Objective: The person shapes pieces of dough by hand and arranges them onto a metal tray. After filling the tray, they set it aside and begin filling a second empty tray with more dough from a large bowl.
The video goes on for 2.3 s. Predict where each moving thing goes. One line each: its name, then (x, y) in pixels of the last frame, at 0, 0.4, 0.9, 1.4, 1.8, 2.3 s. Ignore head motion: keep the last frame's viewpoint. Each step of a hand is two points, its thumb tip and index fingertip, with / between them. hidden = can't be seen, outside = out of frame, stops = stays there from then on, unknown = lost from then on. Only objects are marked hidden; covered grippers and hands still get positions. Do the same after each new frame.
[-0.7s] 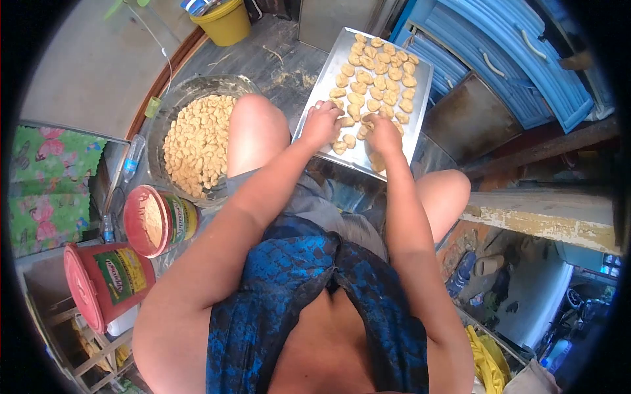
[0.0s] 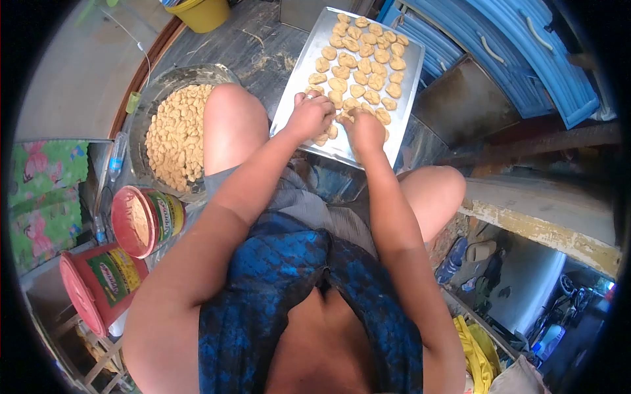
small tan dough piece: (320, 139) (320, 139) (320, 139) (320, 142) (341, 133) (358, 139)
small tan dough piece: (318, 118) (313, 122) (309, 123) (309, 130) (326, 125) hidden
left hand: (329, 118)/(331, 114) (306, 123)/(309, 114) (307, 128)/(300, 121) (306, 125)/(306, 115) (321, 132)/(322, 123) (338, 148)/(347, 135)
right hand: (343, 120)/(351, 117) (330, 133)/(332, 123) (331, 129)/(332, 118) (321, 147)/(321, 139) (342, 138)/(346, 128) (351, 147)/(363, 134)

